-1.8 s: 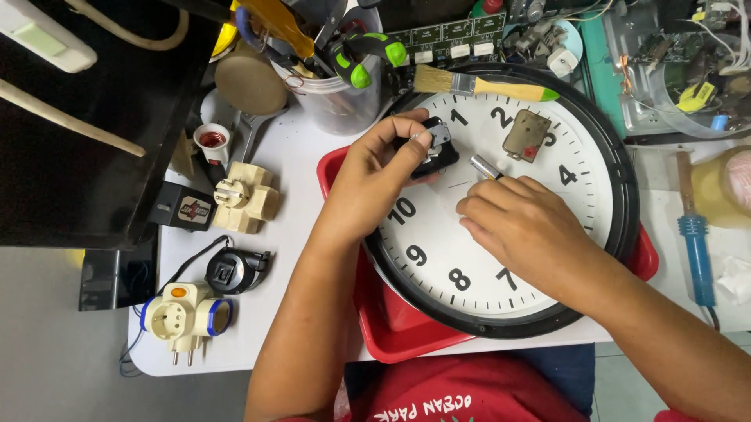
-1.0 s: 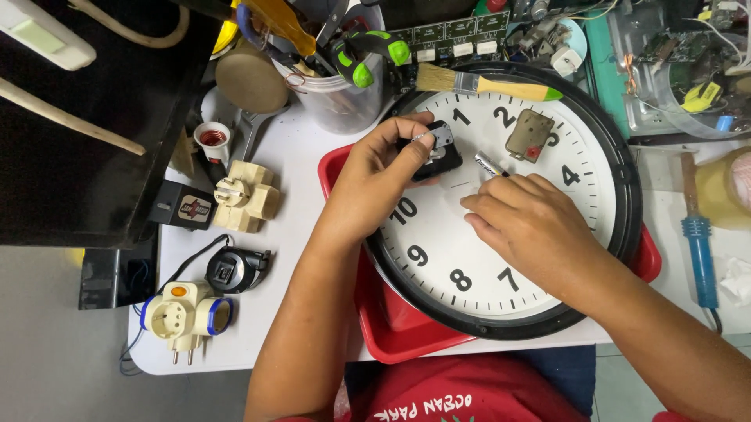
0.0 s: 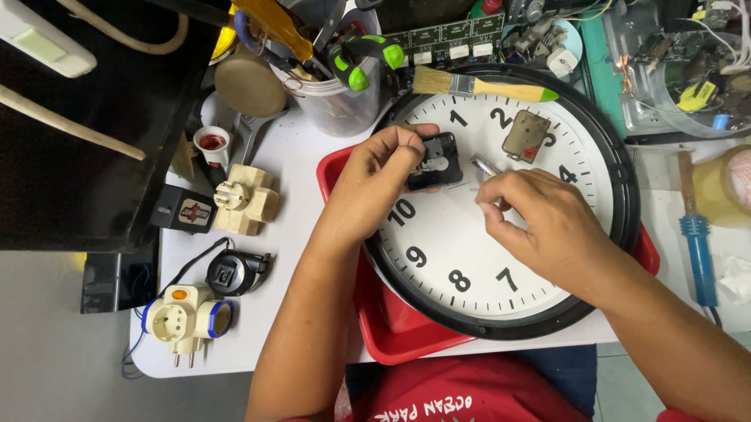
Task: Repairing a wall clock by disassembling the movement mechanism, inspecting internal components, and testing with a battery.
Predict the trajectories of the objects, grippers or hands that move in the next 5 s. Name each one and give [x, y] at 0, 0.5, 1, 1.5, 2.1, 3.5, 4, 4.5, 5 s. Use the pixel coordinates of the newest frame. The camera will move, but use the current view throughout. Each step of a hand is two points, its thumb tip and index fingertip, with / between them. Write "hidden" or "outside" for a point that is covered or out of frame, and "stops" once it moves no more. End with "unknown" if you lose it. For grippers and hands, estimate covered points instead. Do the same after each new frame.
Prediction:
small translucent plastic gear: hidden [498, 160] [473, 209] [449, 256] [449, 256] [449, 256] [469, 246] stops
left hand: [414, 151]/[421, 161] [425, 153]/[427, 160] [422, 149]/[426, 158] [415, 148]/[421, 156] [429, 148]/[434, 153] [432, 151]/[437, 153] [430, 148]/[437, 157] [427, 146]/[431, 163] [425, 143]/[424, 165]
right hand: [489, 208]/[490, 204] [493, 176]/[481, 155] [535, 141]/[533, 141] [512, 187]/[508, 180] [449, 268]/[443, 260] [459, 259]/[464, 265] [493, 242]/[480, 248] [469, 208]/[471, 191] [471, 195]/[465, 200]

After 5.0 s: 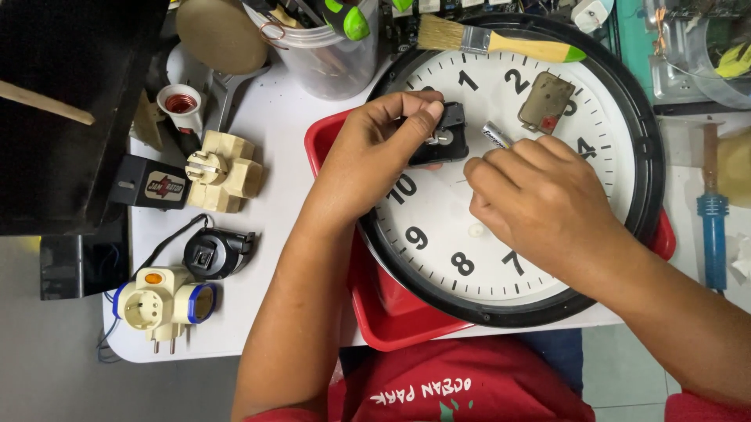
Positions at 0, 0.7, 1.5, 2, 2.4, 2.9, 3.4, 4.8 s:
small white gear with metal pin: hidden [504, 69] [451, 104] [442, 114] [472, 80] [486, 77] [490, 94] [480, 122]
right hand: [484, 170]/[477, 177] [513, 71]/[515, 65] [469, 98]/[459, 102] [461, 101]/[449, 105] [486, 83]/[485, 76] [495, 76]/[472, 76] [501, 105]/[489, 90] [494, 127]/[473, 114]

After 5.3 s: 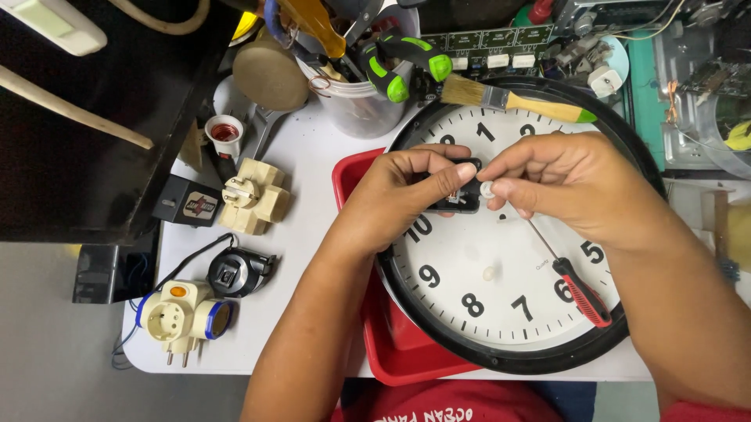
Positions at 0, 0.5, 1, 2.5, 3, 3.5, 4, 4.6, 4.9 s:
small white gear with metal pin: [487, 189] [483, 190] [476, 179] [471, 177] [471, 177] [469, 178] [470, 177] [476, 172] [483, 164]
left hand: [469, 170]/[459, 194] [465, 167]/[460, 190] [458, 154]/[441, 188] [458, 155]/[431, 191] [458, 155]/[451, 187] [456, 154]/[459, 177] [456, 155]/[457, 181] [455, 149]/[461, 191] [451, 145]/[462, 172]
right hand: [495, 190]/[482, 178] [490, 194]/[477, 180] [487, 186]/[467, 167] [481, 175]/[482, 175] [480, 171]/[484, 172] [480, 171]/[481, 177] [484, 178]/[476, 171] [489, 173]/[477, 164] [496, 161]/[487, 157]

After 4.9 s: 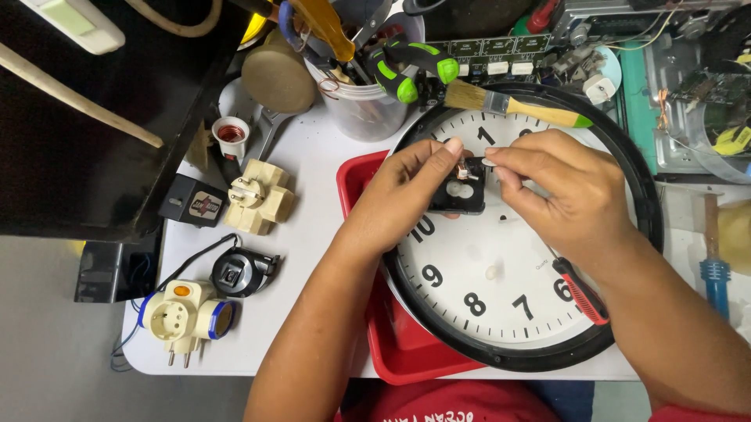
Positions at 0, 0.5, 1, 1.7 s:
black clock movement case: [458, 189] [464, 192] [465, 190] [479, 172]
small white gear with metal pin: [488, 163] [474, 173] [475, 171] [510, 137]
small plate assembly with copper coil: [464, 170] [457, 181] [458, 181] [489, 137]
left hand: [458, 143]/[467, 171] [456, 144]/[477, 157] [456, 156]/[474, 156] [469, 187]/[476, 143]
right hand: [501, 160]/[492, 155] [488, 164]/[479, 163] [489, 164]/[478, 160] [519, 140]/[511, 127]

